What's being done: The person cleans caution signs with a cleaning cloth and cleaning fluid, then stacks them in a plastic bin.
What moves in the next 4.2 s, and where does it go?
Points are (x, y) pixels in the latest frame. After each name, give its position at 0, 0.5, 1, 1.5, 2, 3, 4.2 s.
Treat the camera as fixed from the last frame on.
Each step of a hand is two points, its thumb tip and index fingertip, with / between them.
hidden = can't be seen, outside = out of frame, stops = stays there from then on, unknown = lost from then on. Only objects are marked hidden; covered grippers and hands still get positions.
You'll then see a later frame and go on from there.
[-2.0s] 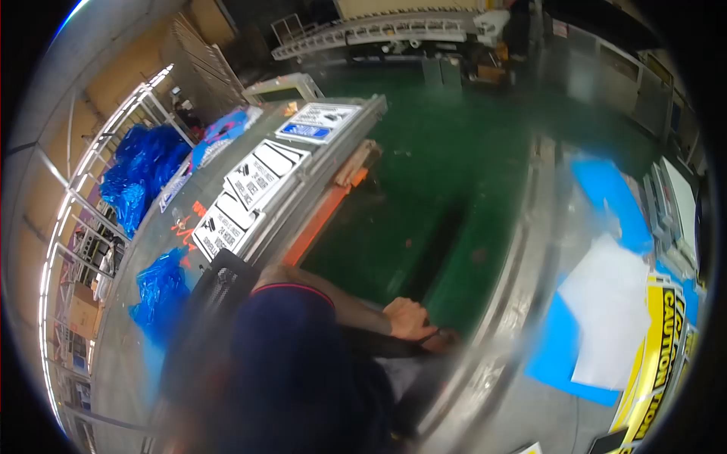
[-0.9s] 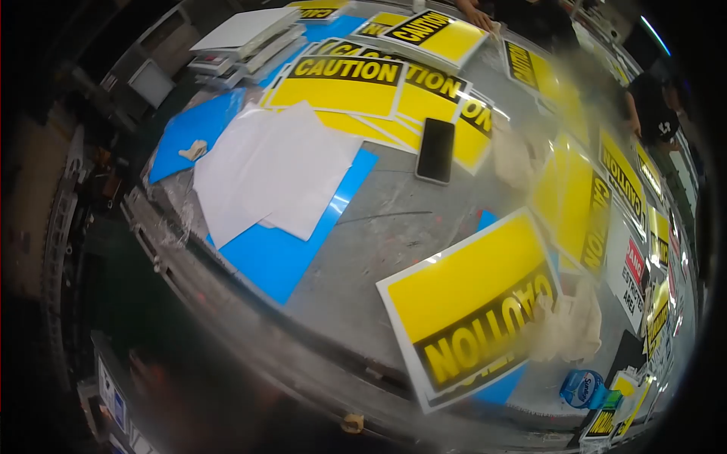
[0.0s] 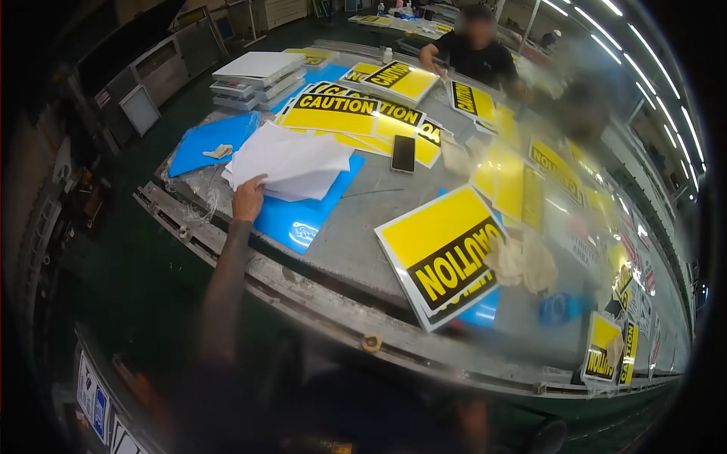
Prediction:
cream cleaning cloth: (508, 261) (508, 261) (507, 248) (437, 262) (429, 255) (459, 277) (465, 285)
blue spray bottle: (560, 309) (560, 309) (560, 309) (560, 309) (560, 309) (560, 309) (546, 326)
left hand: (261, 185)/(266, 176) (264, 194)/(280, 162) (402, 244)/(391, 215) (401, 244)/(403, 232) (401, 245)/(406, 233) (396, 245)/(403, 232) (392, 226)/(393, 219)
right hand: (452, 407)/(465, 407) (459, 418)/(469, 401) (509, 255)/(517, 246) (435, 296)/(435, 276) (435, 270)/(427, 248) (462, 292)/(466, 268) (581, 299)/(583, 296)

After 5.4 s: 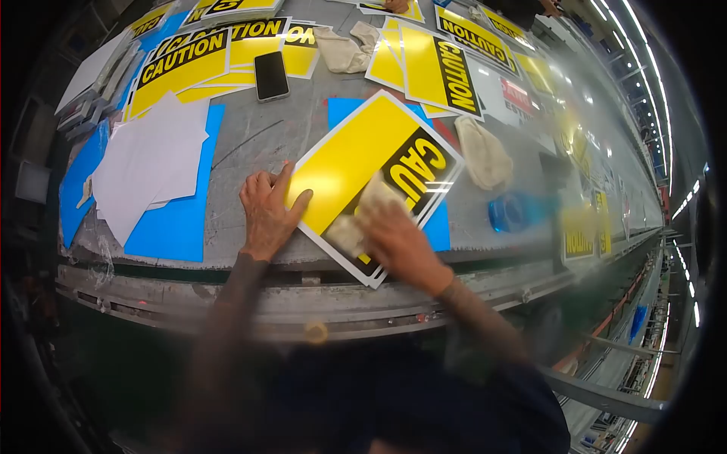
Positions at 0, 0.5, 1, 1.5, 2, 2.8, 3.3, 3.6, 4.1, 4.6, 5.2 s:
yellow caution sign: (369, 182) (370, 177) (375, 175) (371, 181) (371, 180) (370, 177) (370, 176) (372, 177) (372, 176) (380, 170) (375, 180)
cream cleaning cloth: (366, 218) (325, 240) (356, 246) (390, 195) (425, 170) (425, 188) (429, 170) (416, 160) (406, 130) (364, 229) (396, 160)
left hand: (307, 197)/(290, 165) (306, 196)/(290, 165) (314, 189)/(289, 163) (313, 192)/(290, 166) (305, 190)/(286, 165) (309, 194)/(290, 165) (307, 193)/(289, 163) (309, 191)/(288, 165) (306, 187)/(287, 163) (294, 182)/(290, 163) (291, 184)/(289, 164)
right hand: (366, 244)/(354, 217) (331, 277)/(313, 253) (356, 282)/(334, 253) (384, 210)/(381, 185) (413, 192)/(413, 165) (401, 210)/(414, 181) (408, 182)/(414, 156) (402, 175)/(402, 148) (380, 144)/(388, 120) (351, 262)/(341, 231) (373, 178)/(379, 151)

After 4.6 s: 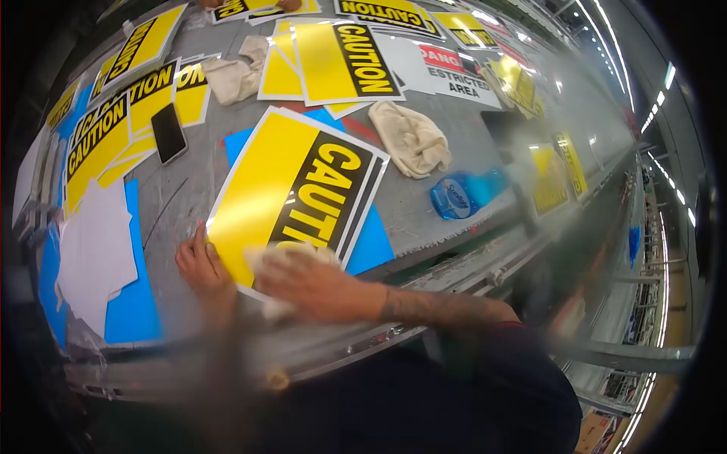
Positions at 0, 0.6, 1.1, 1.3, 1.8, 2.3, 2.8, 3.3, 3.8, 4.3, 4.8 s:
yellow caution sign: (293, 199) (291, 210) (290, 212) (282, 212) (281, 207) (281, 205) (289, 212) (294, 206) (283, 209) (281, 210) (290, 209)
cream cleaning cloth: (286, 272) (297, 189) (293, 165) (294, 156) (287, 183) (253, 241) (222, 236) (207, 249) (246, 213) (269, 143) (274, 166)
left hand: (210, 243)/(202, 223) (209, 245)/(203, 224) (210, 245)/(203, 225) (207, 261)/(189, 237) (211, 267)/(187, 244) (209, 256)/(214, 237) (181, 258)/(210, 232) (170, 266)/(203, 240) (218, 258)/(219, 238) (220, 260)/(216, 241) (222, 263)/(214, 244)
right hand: (287, 307)/(264, 281) (281, 216)/(278, 185) (270, 191)/(272, 156) (276, 182)/(279, 146) (264, 211)/(268, 177) (238, 271)/(229, 235) (217, 279)/(197, 243) (215, 286)/(193, 273) (242, 246)/(227, 212) (254, 173)/(253, 142) (254, 193)/(257, 163)

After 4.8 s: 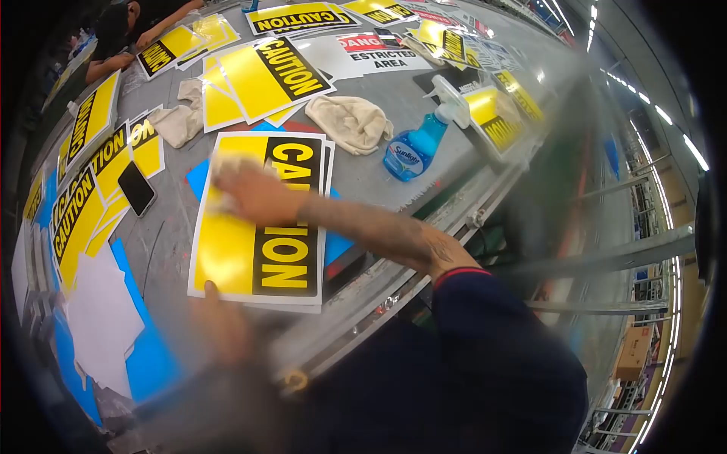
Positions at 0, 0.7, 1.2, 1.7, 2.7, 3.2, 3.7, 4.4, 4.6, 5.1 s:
yellow caution sign: (259, 218) (254, 212) (250, 221) (251, 229) (245, 245) (245, 234) stops
cream cleaning cloth: (233, 184) (265, 184) (250, 282) (252, 287) (287, 176) (272, 267) (248, 238) (279, 165) (266, 217) (291, 179)
left hand: (212, 285)/(201, 271) (212, 281)/(204, 266) (219, 286)/(215, 268) (220, 291)/(214, 282) (220, 291)/(205, 280) stops
right hand: (222, 212)/(218, 186) (257, 216)/(250, 184) (259, 321)/(231, 292) (272, 324)/(241, 299) (290, 195)/(280, 174) (287, 299)/(254, 276) (256, 268)/(232, 240) (282, 190)/(263, 166) (274, 248)/(254, 222) (290, 208)/(280, 178)

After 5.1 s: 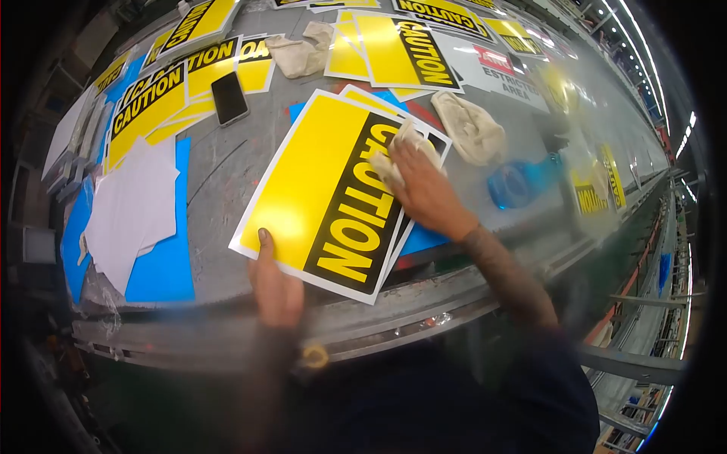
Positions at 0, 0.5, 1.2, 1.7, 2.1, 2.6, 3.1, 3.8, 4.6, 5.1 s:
yellow caution sign: (329, 193) (300, 199) (148, 229) stops
yellow caution sign: (403, 227) (403, 227) (403, 227) (352, 193) (345, 191) (353, 185) (349, 188) stops
cream cleaning cloth: (403, 155) (370, 290) (454, 184) (368, 168) (408, 137) (365, 252) (414, 141) (344, 124) (289, 185) (347, 109)
left hand: (261, 229)/(270, 217) (217, 239)/(221, 222) (114, 277)/(87, 295) (290, 230)/(261, 203) (290, 230)/(261, 203) (288, 230)/(260, 203) (287, 229)/(260, 203) (251, 224)/(258, 206) (243, 220)/(249, 200) (247, 210)/(252, 201)
right hand: (390, 183)/(393, 149) (376, 304)/(366, 286) (484, 207)/(461, 191) (361, 196)/(354, 166) (400, 170)/(398, 145) (370, 267)/(352, 235) (411, 165)/(416, 134) (338, 154)/(336, 122) (288, 214)/(277, 181) (331, 122)/(337, 99)

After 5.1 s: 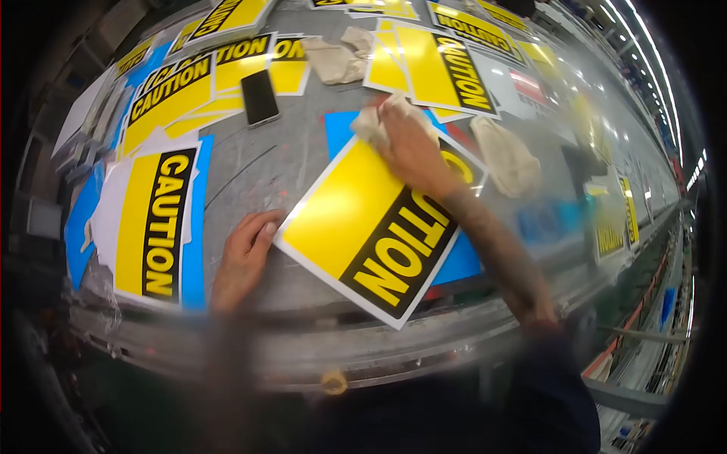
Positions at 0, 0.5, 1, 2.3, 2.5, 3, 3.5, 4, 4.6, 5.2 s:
yellow caution sign: (381, 212) (379, 215) (380, 218) (389, 215) (391, 216) (387, 215) (390, 215) (391, 217) (398, 215) (408, 213)
cream cleaning cloth: (389, 125) (375, 223) (383, 185) (442, 223) (429, 234) (432, 237) (426, 237) (423, 239) (442, 187) (443, 192)
left hand: (274, 224)/(279, 214) (262, 216)/(278, 207) (267, 219)/(279, 211) (279, 234)/(280, 216) (280, 233)/(281, 217) (279, 231)/(278, 214) (279, 229)/(278, 211) (280, 231)/(277, 214) (419, 292)/(430, 279) (409, 299)/(431, 282)
right hand: (371, 138)/(378, 113) (386, 253)/(355, 227) (381, 210)/(362, 172) (422, 267)/(415, 227) (424, 270)/(409, 230) (425, 275)/(404, 220) (425, 275)/(395, 230) (421, 271)/(401, 220) (439, 209)/(441, 169) (443, 206)/(444, 167)

